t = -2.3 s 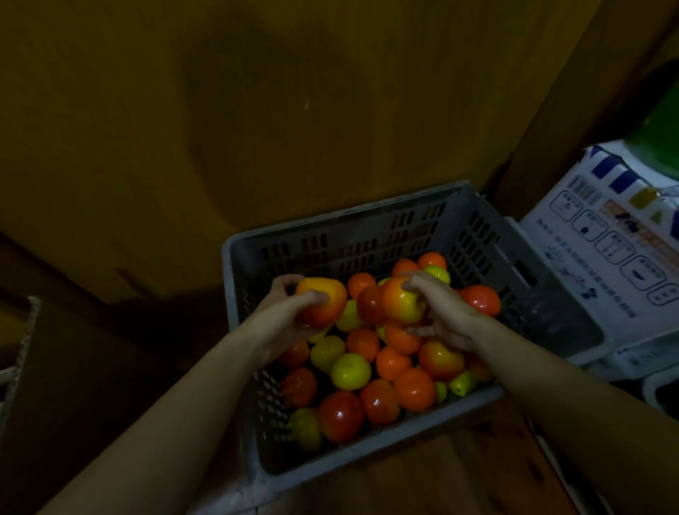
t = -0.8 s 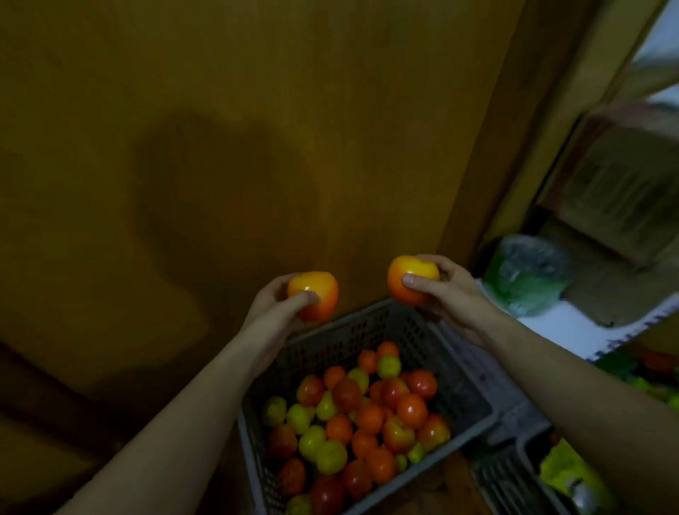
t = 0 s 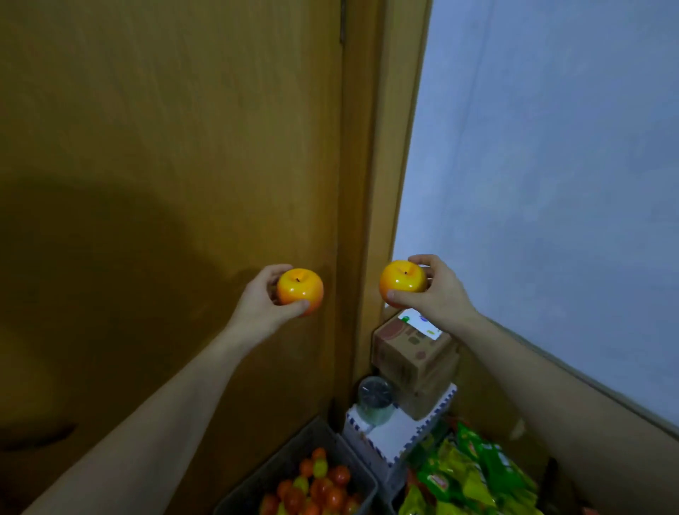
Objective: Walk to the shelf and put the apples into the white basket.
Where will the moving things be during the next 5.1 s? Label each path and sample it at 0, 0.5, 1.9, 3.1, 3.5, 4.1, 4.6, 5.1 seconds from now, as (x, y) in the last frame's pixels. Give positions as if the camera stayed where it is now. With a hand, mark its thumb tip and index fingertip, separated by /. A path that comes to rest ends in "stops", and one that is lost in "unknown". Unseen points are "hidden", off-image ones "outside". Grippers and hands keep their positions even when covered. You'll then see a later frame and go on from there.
yellow-red apple: (300, 290) (422, 272) hidden hidden hidden hidden hidden hidden
yellow-red apple: (403, 284) (556, 302) hidden hidden hidden hidden hidden hidden
left hand: (311, 306)/(295, 269) (434, 291)/(420, 250) unknown
right hand: (385, 295)/(408, 260) (526, 312)/(567, 280) unknown

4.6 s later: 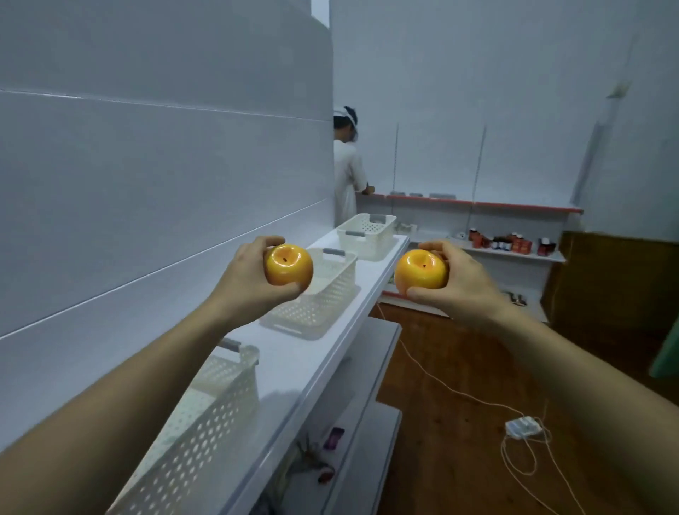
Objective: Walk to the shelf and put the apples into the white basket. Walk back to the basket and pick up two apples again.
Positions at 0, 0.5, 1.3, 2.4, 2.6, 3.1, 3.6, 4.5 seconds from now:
yellow-red apple: (289, 268) (85, 344) (87, 451) (88, 463) (88, 463) (88, 463) hidden hidden
yellow-red apple: (421, 273) (202, 289) (150, 391) (160, 404) (160, 404) hidden hidden hidden
left hand: (302, 291)/(284, 241) (112, 365)/(78, 313) (122, 460)/(67, 424) (41, 436)/outside outside unknown
right hand: (403, 295)/(418, 246) (196, 315)/(189, 264) (145, 415)/(112, 378) (124, 366)/(104, 334) (66, 386)/(42, 346) unknown

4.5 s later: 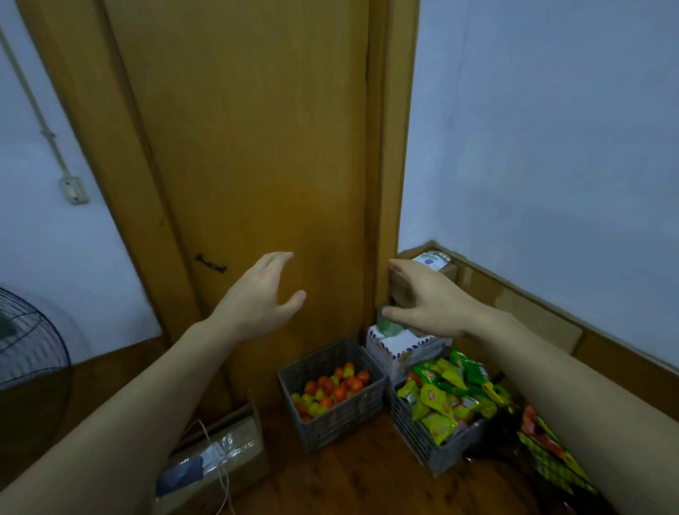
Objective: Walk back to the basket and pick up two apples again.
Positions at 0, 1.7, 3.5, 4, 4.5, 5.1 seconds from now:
yellow-red apple: hidden (301, 399) (301, 399) (305, 396) (308, 393) (306, 371)
yellow-red apple: hidden (313, 353) (317, 391) (319, 388) (320, 385) (325, 372)
left hand: (306, 287)/(292, 246) (295, 335)/(286, 324) unknown
right hand: (379, 309)/(389, 254) (321, 327)/(322, 311) (319, 391)/(318, 384) unknown

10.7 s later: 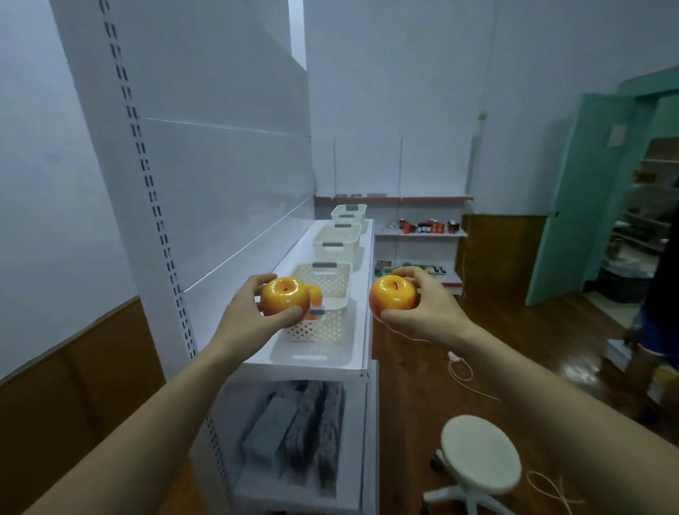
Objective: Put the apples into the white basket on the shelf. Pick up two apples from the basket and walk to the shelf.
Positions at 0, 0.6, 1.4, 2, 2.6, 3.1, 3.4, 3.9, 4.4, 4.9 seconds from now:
yellow-red apple: (285, 299) (324, 265) (329, 280) (336, 288) (335, 289) (336, 290) (336, 290) hidden hidden hidden
yellow-red apple: (393, 297) (359, 249) (328, 265) (329, 278) (329, 282) (337, 278) (337, 278) hidden hidden hidden
left hand: (300, 313)/(278, 277) (334, 274)/(314, 255) (333, 291)/(315, 268) (342, 299)/(324, 280) (340, 300)/(325, 280) (322, 290)/(300, 270) (287, 295)/(252, 278) outside unknown
right hand: (379, 316)/(391, 273) (358, 260)/(353, 233) (333, 271)/(318, 254) (339, 282)/(320, 275) (337, 285)/(318, 279) (328, 256)/(309, 247) (304, 262)/(281, 246) (190, 391)/(118, 354) unknown

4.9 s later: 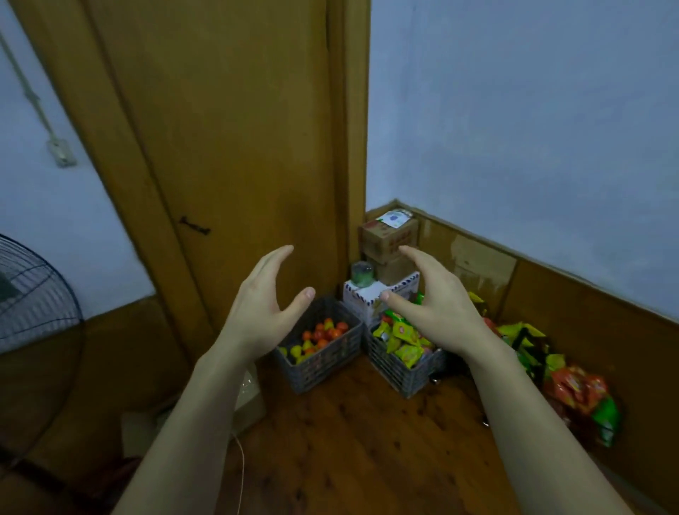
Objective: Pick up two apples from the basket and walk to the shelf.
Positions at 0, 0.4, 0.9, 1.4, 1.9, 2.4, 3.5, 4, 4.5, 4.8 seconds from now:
red and yellow apple: hidden hidden hidden (307, 359) (307, 359) (307, 359) hidden (309, 371) (303, 342) (300, 336)
left hand: (313, 285)/(290, 241) (318, 245)/(294, 216) (300, 209)/(283, 192) (289, 190)/(277, 179) (285, 209)/(277, 202) (286, 286)/(282, 281) unknown
right hand: (380, 287)/(399, 241) (374, 248)/(385, 216) (334, 212)/(343, 190) (315, 195)/(319, 180) (313, 205)/(313, 194) (307, 279)/(307, 269) unknown

